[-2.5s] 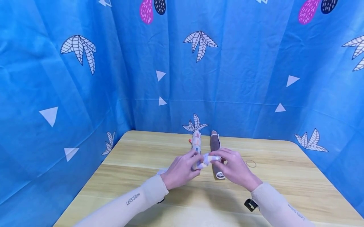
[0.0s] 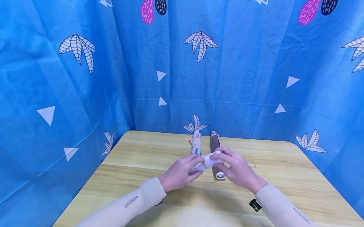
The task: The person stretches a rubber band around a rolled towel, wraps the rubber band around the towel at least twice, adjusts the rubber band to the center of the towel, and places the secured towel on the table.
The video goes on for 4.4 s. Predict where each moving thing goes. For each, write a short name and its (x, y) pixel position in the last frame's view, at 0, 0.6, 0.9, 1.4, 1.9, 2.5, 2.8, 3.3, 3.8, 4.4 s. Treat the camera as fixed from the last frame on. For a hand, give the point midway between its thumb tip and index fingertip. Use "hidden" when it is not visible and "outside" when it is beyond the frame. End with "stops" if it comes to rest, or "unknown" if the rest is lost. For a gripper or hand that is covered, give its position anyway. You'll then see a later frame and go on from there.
left hand: (202, 168) (200, 170) (198, 170) (199, 167) (200, 165) (201, 166) (200, 172) (196, 166) (195, 165) (200, 167)
right hand: (211, 163) (211, 161) (215, 158) (214, 155) (215, 159) (217, 157) (217, 157) (214, 155) (215, 160) (216, 159)

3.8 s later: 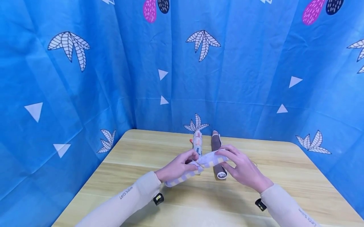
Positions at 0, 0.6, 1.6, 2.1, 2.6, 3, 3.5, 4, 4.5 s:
left hand: (197, 165) (201, 167) (196, 169) (199, 170) (201, 172) (199, 173) (197, 173) (197, 171) (202, 176)

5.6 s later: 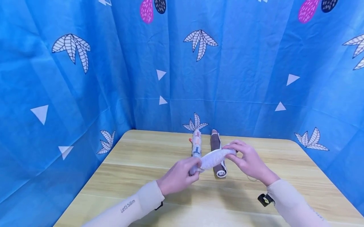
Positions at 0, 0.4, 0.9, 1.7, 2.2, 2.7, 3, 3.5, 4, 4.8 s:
purple and yellow striped rolled towel: (202, 166) (201, 168) (201, 168) (206, 169) (204, 168) (200, 169) (200, 171) (194, 166) (177, 156) (167, 150)
thin tan rubber band: hidden (201, 168) (202, 169) hidden hidden (201, 171) (201, 173) (195, 168) (178, 154) (168, 149)
left hand: (198, 173) (198, 169) (202, 172) (201, 176) (199, 177) (197, 171) (198, 173) (193, 166) (175, 154) (164, 148)
right hand: (223, 154) (222, 155) (222, 157) (221, 157) (221, 157) (218, 155) (217, 154) (220, 146) (224, 150) (222, 157)

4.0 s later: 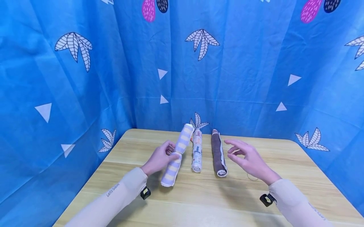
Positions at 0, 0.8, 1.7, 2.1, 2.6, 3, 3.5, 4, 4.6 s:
purple and yellow striped rolled towel: (178, 154) (169, 148) (167, 149) (166, 150) (167, 142) stops
thin tan rubber band: (179, 153) (169, 147) hidden hidden hidden hidden hidden hidden hidden
left hand: (175, 153) (165, 146) (164, 147) (163, 148) (166, 148) (176, 150) (189, 148) (196, 145) (196, 143)
right hand: (224, 149) (223, 156) (224, 161) (227, 163) (233, 163) (236, 164) (237, 165) (241, 166) (243, 168)

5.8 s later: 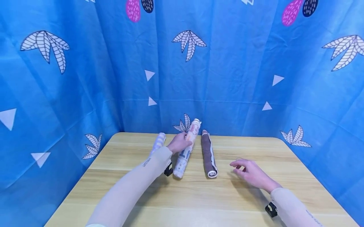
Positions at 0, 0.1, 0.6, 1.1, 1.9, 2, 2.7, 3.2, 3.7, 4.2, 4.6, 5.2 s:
white cartoon-print rolled towel: (187, 149) (187, 148) (188, 149) (188, 154) (189, 159) (189, 160) (188, 167) (187, 169) stops
thin tan rubber band: (242, 176) (242, 176) (242, 176) (242, 176) (242, 176) (242, 176) (242, 175) (241, 176) (239, 179) (238, 180) (236, 181) (232, 183)
left hand: (188, 139) (188, 138) (191, 141) (194, 145) (196, 155) (196, 156) (196, 164) (198, 168) (195, 171) (193, 166) stops
right hand: (230, 169) (230, 169) (229, 169) (231, 171) (237, 172) (237, 173) (240, 181) (237, 178) (237, 183) (237, 182) (233, 178) (229, 183)

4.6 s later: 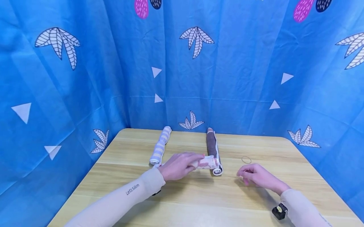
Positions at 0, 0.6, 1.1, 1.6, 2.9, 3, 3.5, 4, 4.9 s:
white cartoon-print rolled towel: (191, 164) (191, 166) (191, 167) (192, 169) (197, 172) (197, 172) (200, 173) (200, 175) (199, 176)
thin tan rubber band: (240, 178) (236, 181) (235, 180) (234, 179) (230, 172) (230, 171) (226, 170) (220, 171) (206, 167)
left hand: (199, 163) (198, 164) (199, 165) (200, 168) (204, 171) (204, 171) (208, 172) (207, 174) (207, 169)
right hand: (237, 176) (233, 180) (236, 184) (231, 175) (224, 172) (223, 172) (219, 169) (214, 172) (207, 167)

